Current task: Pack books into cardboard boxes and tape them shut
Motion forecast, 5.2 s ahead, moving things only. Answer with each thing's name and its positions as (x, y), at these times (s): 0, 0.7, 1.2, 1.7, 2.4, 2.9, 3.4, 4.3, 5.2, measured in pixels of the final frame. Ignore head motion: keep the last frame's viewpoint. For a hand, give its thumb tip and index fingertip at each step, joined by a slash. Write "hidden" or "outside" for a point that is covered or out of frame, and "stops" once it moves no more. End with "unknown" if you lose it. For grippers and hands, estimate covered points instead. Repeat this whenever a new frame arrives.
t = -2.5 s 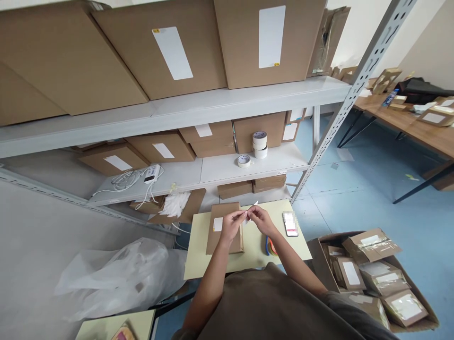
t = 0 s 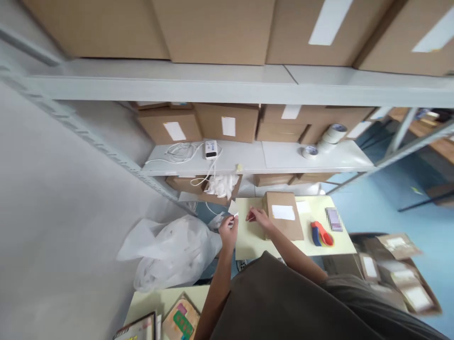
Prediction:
white adhesive label: (233, 209) (279, 219) (275, 224) (277, 225) (251, 210) hidden hidden hidden hidden
small taped cardboard box: (283, 216) (283, 216) (283, 216) (283, 216) (261, 213) (264, 208) (330, 216) (367, 254) (367, 254)
left hand: (237, 217)/(238, 220) (276, 226)/(270, 227) (272, 231)/(270, 232) (273, 225)/(272, 222) (257, 221)/(250, 212) unknown
right hand: (250, 205)/(249, 214) (281, 228)/(282, 232) (280, 234)/(281, 228) (282, 235)/(277, 226) (290, 226)/(286, 223) (287, 225)/(284, 219) unknown

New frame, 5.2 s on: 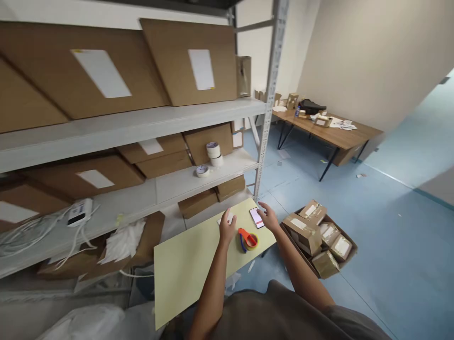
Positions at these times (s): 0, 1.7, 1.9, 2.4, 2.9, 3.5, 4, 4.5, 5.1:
orange and blue tape dispenser: (247, 240) (243, 235) (232, 229) (198, 233) (193, 233) (212, 219) (228, 209) (221, 210) (202, 200)
left hand: (235, 215)/(231, 208) (225, 260)/(226, 254) (211, 243)/(213, 236) (185, 242)/(191, 238) (180, 228)/(188, 227) (197, 214)/(202, 217) (192, 204)/(197, 206) (187, 209)/(189, 203) (198, 233)/(192, 216)
right hand: (257, 210)/(257, 203) (243, 242)/(244, 236) (236, 235)/(235, 234) (202, 236)/(198, 237) (195, 241)/(195, 231) (212, 227)/(210, 214) (227, 215)/(225, 206) (221, 215)/(220, 207) (201, 207)/(204, 196)

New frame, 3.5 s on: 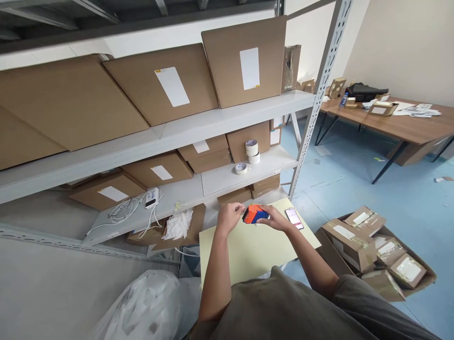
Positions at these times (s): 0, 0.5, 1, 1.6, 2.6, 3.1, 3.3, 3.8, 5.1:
orange and blue tape dispenser: (255, 214) (270, 206) (262, 206) (244, 195) (224, 181) stops
left hand: (243, 208)/(246, 211) (240, 199)/(244, 201) (237, 203)/(237, 197) (248, 227)/(244, 210) (208, 236)/(210, 228) (193, 245)/(195, 235) (192, 250)/(192, 239) (178, 299)/(173, 289) outside
right hand: (257, 222)/(253, 209) (270, 212)/(266, 203) (263, 211)/(261, 203) (244, 202)/(245, 192) (227, 185)/(224, 180) (222, 195)/(219, 186) (222, 217)/(220, 208) (207, 257)/(205, 246) outside

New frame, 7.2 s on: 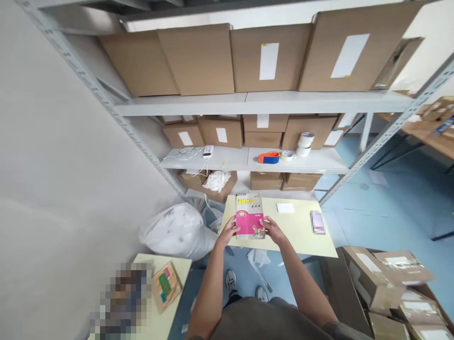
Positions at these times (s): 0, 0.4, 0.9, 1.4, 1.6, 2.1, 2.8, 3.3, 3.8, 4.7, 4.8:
pink and grey book: (250, 215) (254, 202) (257, 188) (265, 189) (271, 188) (262, 187) (261, 206) (261, 210) (234, 204) stops
left hand: (241, 228)/(239, 214) (247, 211)/(246, 202) (263, 199)/(262, 194) (256, 193)/(257, 187) (264, 194)/(261, 185) (254, 191)/(251, 182) (257, 211)/(253, 204) (258, 219)/(256, 213) (235, 214)/(234, 207) (251, 187)/(251, 179) (255, 184)/(254, 176)
right hand: (260, 222)/(262, 222) (262, 212)/(266, 212) (257, 205)/(258, 199) (273, 200)/(274, 196) (269, 197)/(273, 193) (267, 195)/(269, 190) (268, 210)/(268, 210) (266, 215)/(266, 216) (240, 210)/(240, 211) (269, 188)/(271, 183) (274, 185)/(276, 180)

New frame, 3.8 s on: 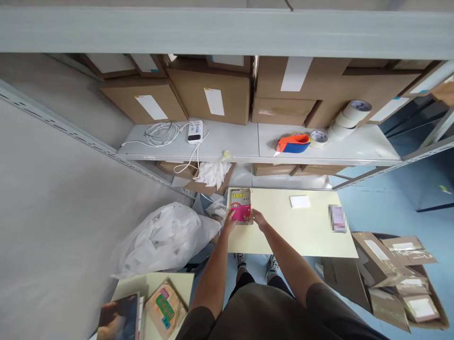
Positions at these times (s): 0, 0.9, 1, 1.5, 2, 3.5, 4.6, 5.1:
orange and blue tape dispenser: (293, 144) (293, 144) (293, 144) (289, 142) (291, 158) (320, 229) (321, 239) (321, 239)
left hand: (241, 218)/(239, 207) (267, 191)/(266, 179) (273, 187)/(271, 175) (263, 191)/(259, 180) (245, 195)/(242, 186) (286, 225)/(279, 217) (170, 258)/(167, 249) (140, 286)/(145, 269)
right hand: (248, 214)/(248, 214) (294, 195)/(296, 185) (301, 190)/(302, 180) (291, 149)/(289, 139) (292, 167)/(291, 162) (320, 236)/(317, 232) (208, 235)/(201, 226) (153, 254)/(155, 246)

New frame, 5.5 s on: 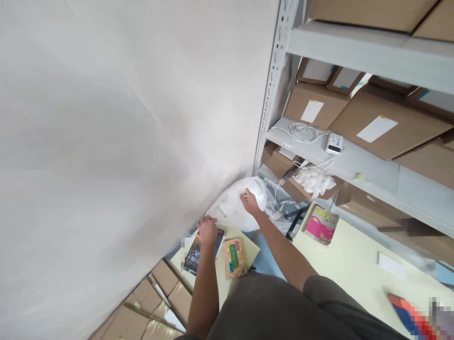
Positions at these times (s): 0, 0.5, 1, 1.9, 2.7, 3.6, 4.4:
white foam wrapping sheet: (254, 195) (248, 204) (273, 209) (244, 204) (254, 203) (389, 252) (386, 276)
left hand: (213, 223)/(217, 220) (235, 209)/(233, 199) (260, 210)/(257, 203) (239, 207)/(241, 200) (241, 198)/(242, 190) unknown
right hand: (240, 195)/(240, 197) (261, 197)/(261, 198) (296, 205)/(294, 203) (243, 203)/(242, 203) (265, 189)/(267, 192) (411, 271)/(409, 256) (402, 273)/(399, 256)

